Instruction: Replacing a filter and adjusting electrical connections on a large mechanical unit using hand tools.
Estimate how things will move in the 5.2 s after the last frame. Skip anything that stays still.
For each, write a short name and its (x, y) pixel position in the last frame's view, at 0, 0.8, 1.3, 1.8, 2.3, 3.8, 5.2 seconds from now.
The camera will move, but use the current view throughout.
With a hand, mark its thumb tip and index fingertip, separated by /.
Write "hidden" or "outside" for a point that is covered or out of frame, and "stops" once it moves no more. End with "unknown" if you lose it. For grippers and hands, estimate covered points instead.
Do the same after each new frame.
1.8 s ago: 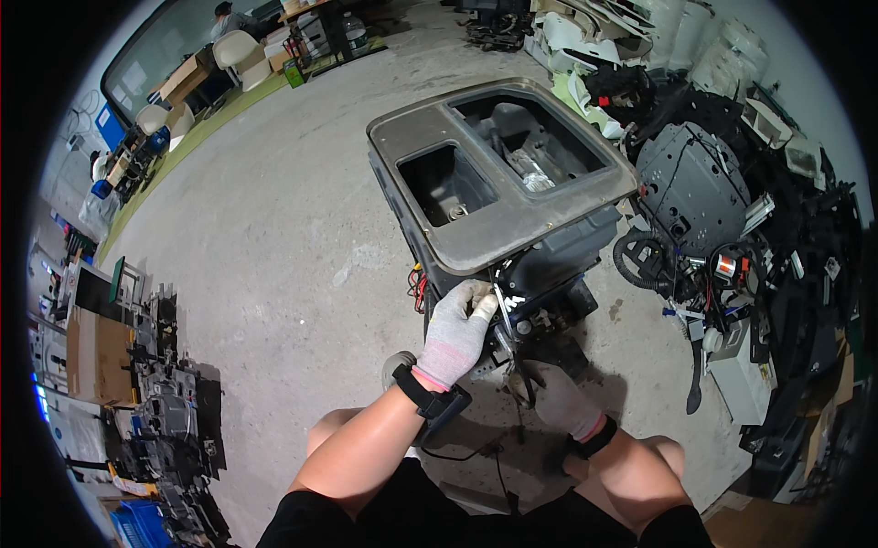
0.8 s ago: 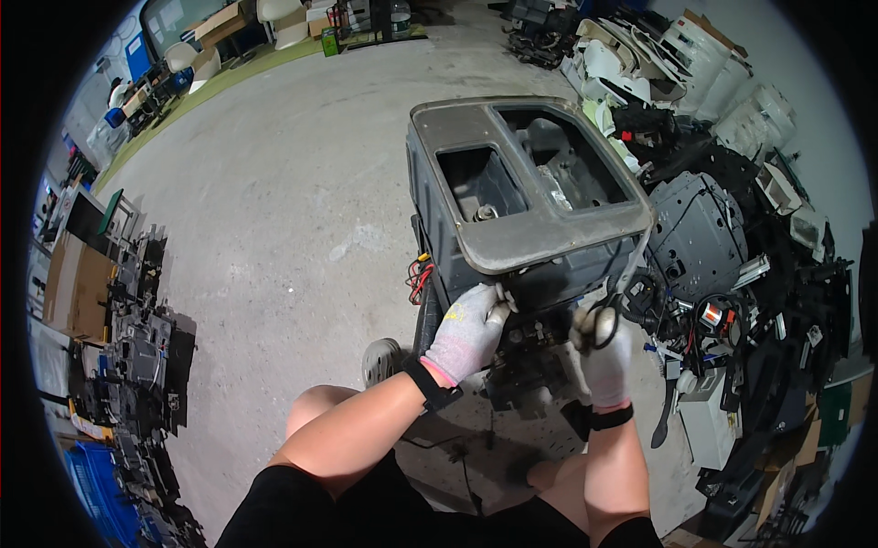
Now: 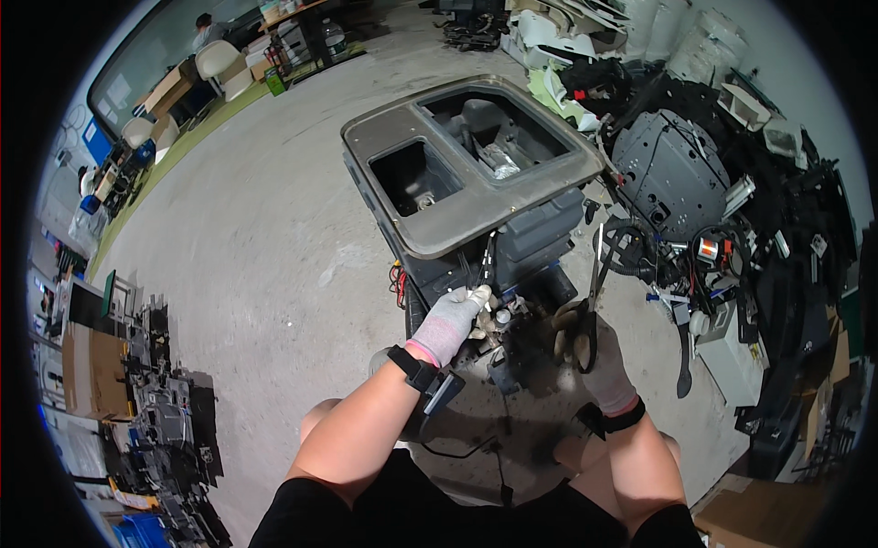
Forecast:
black-handled scissors: (590, 307) (648, 330) (661, 328) (661, 321) (664, 328) (680, 324) (679, 321)
left hand: (489, 292)/(495, 310) (422, 283)/(417, 263) (393, 267)/(393, 253) (361, 260)/(359, 248) (356, 259)/(354, 247) (358, 253)/(359, 241) (358, 255)/(358, 240)
right hand: (573, 334)/(561, 322) (636, 338)/(618, 353) (635, 345)/(629, 339) (627, 343)/(623, 339) (637, 341)/(627, 339) (666, 329)/(651, 330) (663, 329)/(649, 333)

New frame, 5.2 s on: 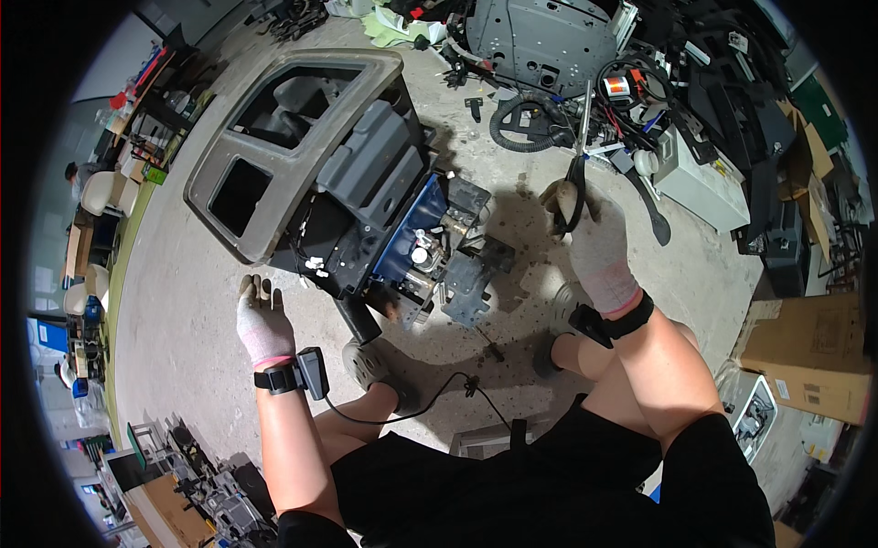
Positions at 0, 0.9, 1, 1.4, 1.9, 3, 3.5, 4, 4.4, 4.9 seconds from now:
large gray machine with tank housing: (343, 195) (323, 194) (366, 183) (343, 182) (331, 191) (277, 267) (249, 384) (274, 374) (284, 377) (277, 387)
black-handled scissors: (576, 169) (577, 179) (623, 179) (596, 170) (722, 247) hidden hidden hidden hidden hidden
left hand: (248, 287)/(247, 273) (312, 327)/(319, 323) (390, 316)/(379, 321) (334, 334)/(334, 333) (355, 331)/(349, 324) (390, 363)/(381, 361) (279, 404)/(250, 398) (357, 388)/(359, 389) (331, 395)/(346, 388) (358, 430)/(355, 413)
right hand: (558, 187)/(547, 200) (561, 177)/(541, 182) (619, 188)/(603, 194) (615, 170)/(596, 184) (723, 250)/(709, 259) (650, 376)/(646, 370) (649, 323)/(643, 314) (692, 264)/(674, 261) (422, 303)/(411, 287) (356, 383)/(359, 360)

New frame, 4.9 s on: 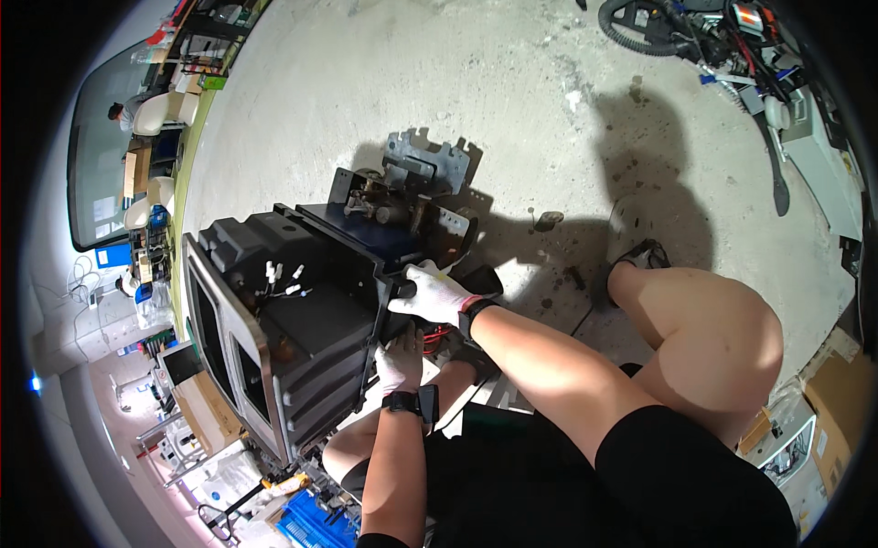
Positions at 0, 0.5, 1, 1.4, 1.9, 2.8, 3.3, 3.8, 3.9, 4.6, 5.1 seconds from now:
large gray machine with tank housing: (316, 301) (316, 306) (314, 305) (330, 293) (318, 325) (295, 352) (263, 334) (263, 321) (263, 321) (278, 310) (324, 244)
left hand: (402, 346)/(402, 327) (386, 338)/(390, 319) (372, 333)/(394, 317) (381, 323)/(414, 315) (302, 397)/(272, 385) (287, 344)/(271, 352) (281, 329)/(261, 333) (277, 320)/(257, 321) (276, 318)/(255, 319) (273, 315)/(251, 320) (262, 319)/(247, 320)
right hand: (397, 307)/(407, 278) (390, 299)/(410, 281) (394, 300)/(408, 296) (415, 292)/(420, 289) (722, 2)/(698, 2) (690, 402)/(682, 403) (700, 409)/(693, 410) (713, 421)/(706, 422) (709, 420)/(703, 421) (665, 397)/(664, 396) (578, 295)/(588, 291)

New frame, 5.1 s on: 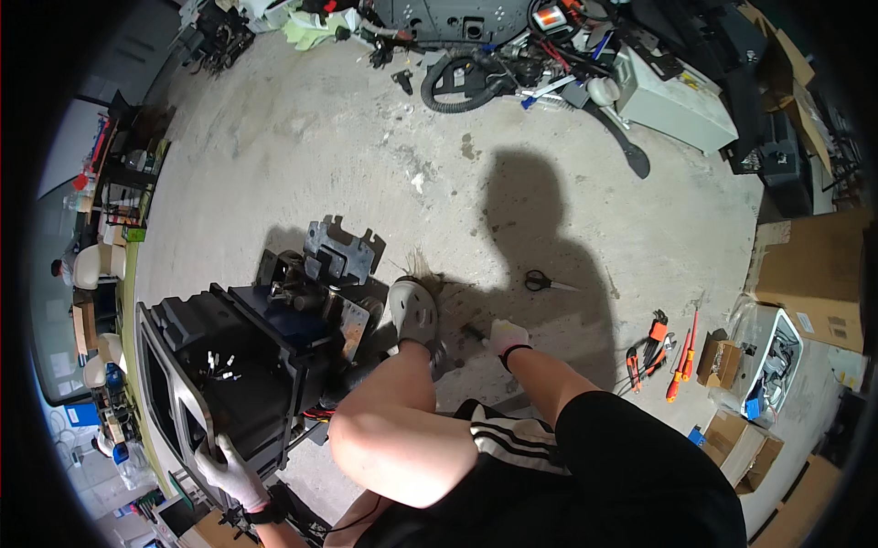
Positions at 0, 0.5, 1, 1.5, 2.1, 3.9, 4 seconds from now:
large gray machine with tank housing: (247, 363) (254, 357) (261, 354) (276, 370) (272, 367) (278, 381) (280, 380)
small black screwdriver: (475, 333) (509, 302) (587, 338) (592, 343) stops
hex key set in orange holder: (657, 329) (657, 329) (657, 329) (657, 329) (664, 332) (635, 362) (635, 363)
left hand: (218, 436)/(207, 440) (214, 444)/(202, 448) (204, 433)/(190, 436) (210, 418)/(193, 426) (207, 426)/(196, 426) (223, 420)/(201, 424) (222, 420)/(200, 424)
right hand: (488, 339)/(497, 332) (512, 311)/(517, 305) (584, 351)/(592, 352) (629, 382)/(637, 379) (647, 342)/(646, 338) (627, 354)/(628, 352) (627, 355)/(628, 352)

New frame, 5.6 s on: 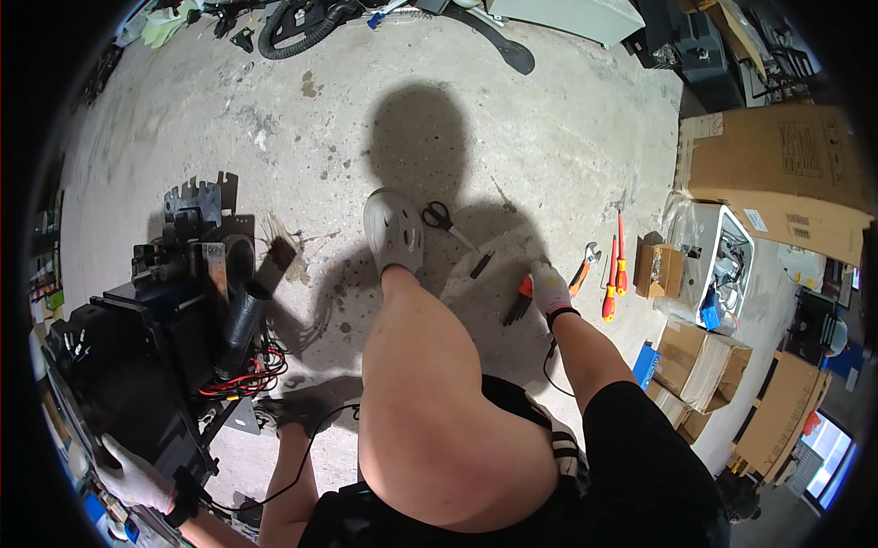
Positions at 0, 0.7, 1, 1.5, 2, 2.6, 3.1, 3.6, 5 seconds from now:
hex key set in orange holder: (523, 295) (521, 301) (521, 297) (547, 275) (571, 265) (529, 271) (529, 271) (535, 269) (530, 249)
left hand: (103, 435)/(99, 448) (101, 434)/(97, 448) (104, 434)/(99, 444) (106, 434)/(103, 449) (114, 440)/(111, 454) (249, 358)/(253, 348) (246, 356)/(252, 347) (251, 349)/(259, 342) (265, 364)/(269, 357)
right hand: (534, 276)/(534, 270) (529, 277)/(542, 271) (543, 267)/(549, 264) (569, 266)/(573, 262) (599, 258)/(592, 257) (505, 219)/(516, 197) (561, 275)/(564, 270) (552, 280)/(553, 275) (547, 272)/(553, 268)

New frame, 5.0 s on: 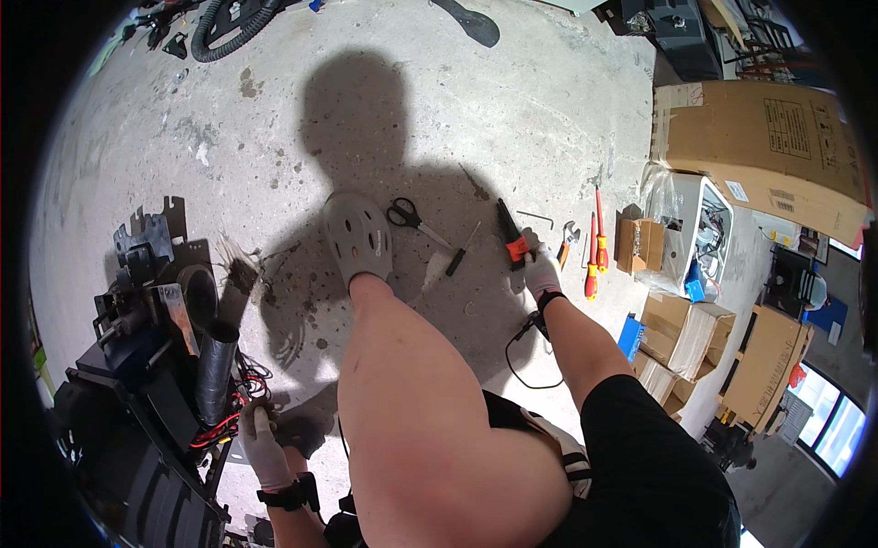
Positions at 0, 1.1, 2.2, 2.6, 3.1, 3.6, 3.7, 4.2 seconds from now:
hex key set in orange holder: (513, 241) (522, 260) (522, 260) (522, 260) (522, 260) (522, 260) (522, 260) hidden
long black hex key: hidden hidden hidden hidden hidden (639, 182) (700, 185) (144, 509)
left hand: (257, 408)/(259, 397) (263, 409)/(268, 399) (269, 416)/(274, 408) (273, 418)/(278, 409) (243, 433)/(251, 423) (186, 494)/(188, 475) (181, 524)/(181, 504) outside/(176, 518)
right hand: (527, 254)/(534, 249) (528, 251)/(530, 255) (529, 262)/(535, 254) (536, 277)/(540, 269) (572, 292)/(575, 293) (678, 213)/(676, 216) (739, 237)/(733, 237) (119, 504)/(108, 477)

